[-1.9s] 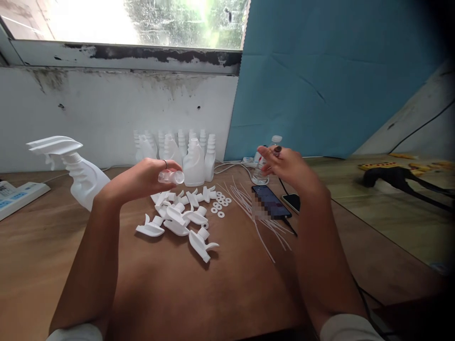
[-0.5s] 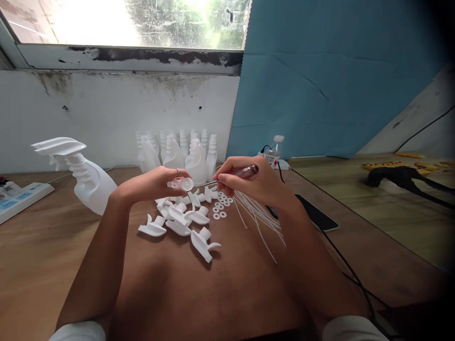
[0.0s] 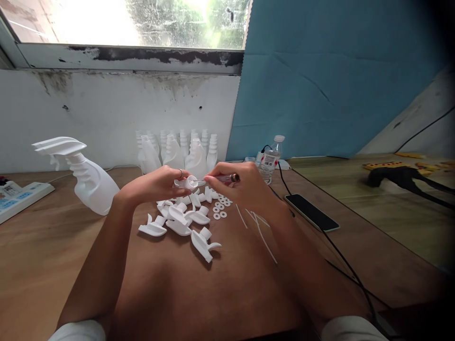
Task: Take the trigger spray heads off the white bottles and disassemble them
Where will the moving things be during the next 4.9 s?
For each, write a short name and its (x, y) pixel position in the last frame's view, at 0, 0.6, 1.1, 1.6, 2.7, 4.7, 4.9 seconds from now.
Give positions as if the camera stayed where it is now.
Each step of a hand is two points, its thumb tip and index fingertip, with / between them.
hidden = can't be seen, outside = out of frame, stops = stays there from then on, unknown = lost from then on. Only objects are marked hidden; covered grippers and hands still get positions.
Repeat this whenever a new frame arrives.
small metal screwdriver: (219, 179) (229, 166) (221, 167) (212, 173) (216, 173) (251, 157) (253, 157)
white trigger spray head: (186, 183) (186, 175) (183, 180) (183, 183) (184, 191) hidden (143, 210)
left hand: (192, 193)/(193, 190) (192, 186)/(196, 179) (190, 193)/(196, 183) (190, 194)/(195, 187) (188, 200)/(195, 194) unknown
right hand: (207, 178)/(211, 186) (223, 156)/(221, 168) (220, 157)/(217, 167) (212, 165)/(212, 171) (214, 163)/(215, 173) (245, 148)/(247, 164) (246, 147)/(249, 163)

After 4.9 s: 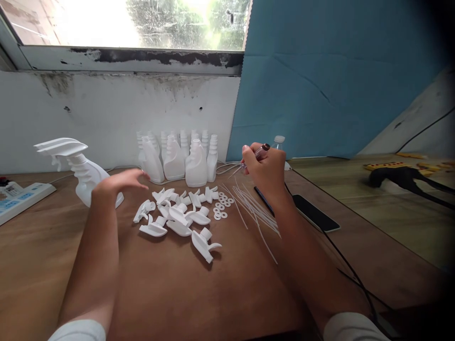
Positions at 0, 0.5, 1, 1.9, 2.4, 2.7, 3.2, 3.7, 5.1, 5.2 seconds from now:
small metal screwdriver: (253, 157) (264, 154) (248, 160) (312, 207) (345, 154) (359, 132) (366, 137) (339, 138) (223, 267) (224, 267)
white plastic bottle: (90, 183) (98, 188) (146, 208) (197, 243) (183, 250) (174, 169) stops
white trigger spray head: (65, 149) (67, 148) (141, 137) (273, 208) (386, 213) (431, 141) (374, 126) (305, 118) (196, 244) (197, 243)
thin white dip tube: hidden hidden hidden hidden (296, 235) (287, 136) (261, 137) (247, 154) (247, 226) (247, 225)
left hand: (149, 189)/(151, 182) (76, 159)/(58, 143) (130, 135)/(121, 113) (190, 254)/(208, 234) (168, 251)/(189, 244) (176, 172)/(179, 162) (177, 168)/(173, 164) (167, 167)/(159, 155) (201, 252)/(201, 233) (201, 252)/(201, 233)
right hand: (246, 148)/(249, 164) (252, 144)/(252, 164) (225, 154)/(228, 165) (260, 221)/(249, 197) (408, 212)/(384, 209) outside/(412, 135) (347, 127)/(358, 117) (287, 138)/(301, 127) (207, 259)/(216, 259) (206, 257)/(216, 256)

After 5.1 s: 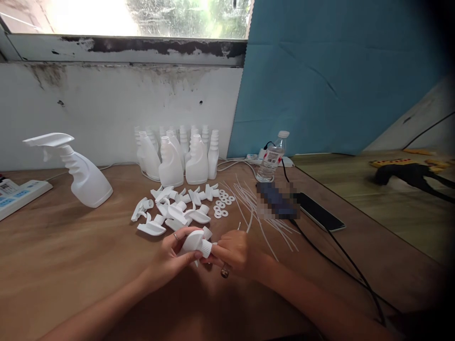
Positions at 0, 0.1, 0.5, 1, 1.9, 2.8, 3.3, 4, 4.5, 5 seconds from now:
small metal screwdriver: (223, 269) (224, 269) (240, 246) (258, 219) (226, 282) (224, 232) (222, 233) (242, 217) stops
white trigger spray head: (196, 244) (197, 244) (178, 227) (180, 241) (186, 253) (194, 248) (191, 247) (174, 228) (160, 206) (155, 208)
thin white dip tube: (249, 225) (249, 225) (240, 188) hidden hidden hidden hidden hidden hidden hidden
left hand: (201, 253)/(201, 233) (200, 253)/(201, 233) (183, 238)/(183, 224) (178, 226)/(184, 225) (188, 231)/(189, 240) (202, 225)/(202, 237) (201, 224)/(200, 236) (171, 221)/(174, 218) (166, 205)/(165, 202) (127, 189)/(118, 185)
right hand: (206, 260)/(216, 260) (206, 258)/(216, 257) (245, 202)/(237, 195) (242, 209)/(237, 212) (215, 266)/(208, 276) (220, 224)/(219, 234) (219, 226)/(218, 235) (234, 207)/(231, 210) stops

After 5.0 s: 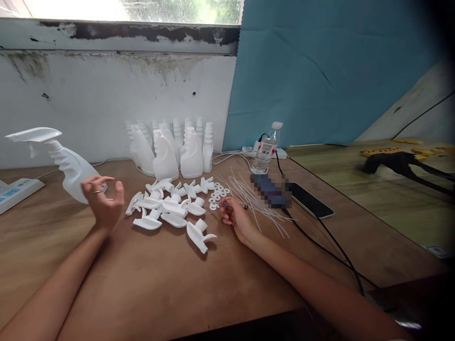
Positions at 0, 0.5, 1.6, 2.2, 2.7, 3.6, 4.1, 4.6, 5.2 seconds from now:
small metal screwdriver: (232, 207) (230, 207) hidden (230, 200) (232, 202) (236, 206) (233, 207) (224, 214) (223, 224)
white plastic bottle: (80, 176) (78, 177) (165, 194) (155, 209) (110, 178) (138, 160) stops
white trigger spray head: (37, 136) (35, 136) (220, 214) (217, 214) (241, 195) (224, 201) (219, 204) (206, 219) (193, 248)
thin white dip tube: hidden hidden hidden hidden (190, 167) (173, 185) (164, 184) (201, 163) (223, 193)
left hand: (119, 184)/(109, 181) (102, 190)/(75, 188) (142, 205)/(154, 195) (137, 196)/(138, 188) (96, 181)/(113, 180) (137, 178)/(136, 170) (121, 183)/(118, 177) (190, 241)/(187, 214) (198, 255)/(205, 232)
right hand: (225, 200)/(223, 204) (223, 200)/(221, 203) (212, 211)/(216, 209) (216, 216)/(208, 209) (235, 199)/(237, 190) (218, 206)/(219, 195) (215, 208)/(219, 199) (210, 220)/(210, 209) (213, 234)/(211, 230)

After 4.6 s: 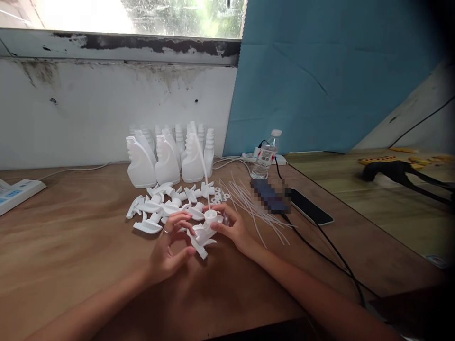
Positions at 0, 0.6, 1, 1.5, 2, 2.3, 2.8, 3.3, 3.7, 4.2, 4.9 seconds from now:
small metal screwdriver: (225, 219) (224, 229) (215, 208) (223, 206) (230, 203) (234, 202) (225, 223) (228, 229) (229, 231) (229, 232) (237, 248)
white trigger spray head: (209, 224) (198, 251) (198, 261) (200, 280) (195, 254) (195, 252) (192, 242) (194, 248) stops
thin white dip tube: (203, 169) (225, 198) (202, 215) (271, 170) (239, 182) hidden hidden hidden hidden hidden hidden
left hand: (191, 246)/(189, 218) (198, 260)/(206, 237) (206, 261)/(207, 254) (209, 271)/(207, 268) (202, 251)/(204, 246) (203, 249)/(204, 243) (202, 246)/(199, 236) (203, 253)/(201, 240) (202, 256)/(201, 240) stops
right hand: (211, 225)/(211, 214) (214, 238)/(212, 235) (212, 231)/(214, 240) (244, 189)/(244, 202) (242, 201)/(248, 208) (220, 209)/(232, 206) (231, 207)/(214, 226) (220, 225)/(218, 235) (223, 226)/(218, 236) (226, 227)/(221, 239) (226, 251)/(220, 257)

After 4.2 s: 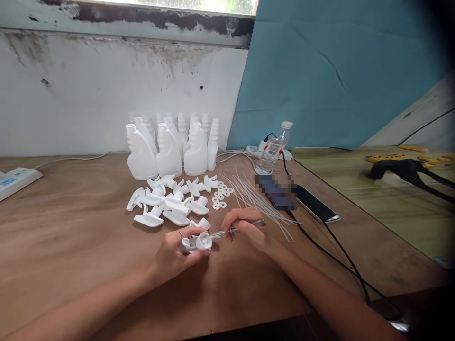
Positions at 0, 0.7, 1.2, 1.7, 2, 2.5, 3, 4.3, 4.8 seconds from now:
small metal screwdriver: (236, 228) (244, 246) (244, 238) (237, 236) (231, 233) (226, 231) (237, 204) stops
white trigger spray head: (198, 243) (198, 245) (201, 251) (204, 257) (203, 257) (198, 249) (198, 245) (128, 188) (132, 186)
left hand: (206, 252)/(204, 234) (205, 252)/(204, 233) (209, 257)/(209, 236) (211, 265)/(213, 244) (211, 269)/(213, 246) (206, 258)/(208, 238) (206, 252)/(205, 234) (130, 192)/(130, 180) (122, 191)/(123, 181)
right hand: (233, 223)/(227, 236) (233, 248)/(226, 254) (232, 236)/(229, 254) (236, 233)/(232, 242) (228, 227)/(227, 238) (227, 222)/(226, 230) (239, 201)/(234, 201) (233, 200)/(230, 203) (234, 197)/(232, 199)

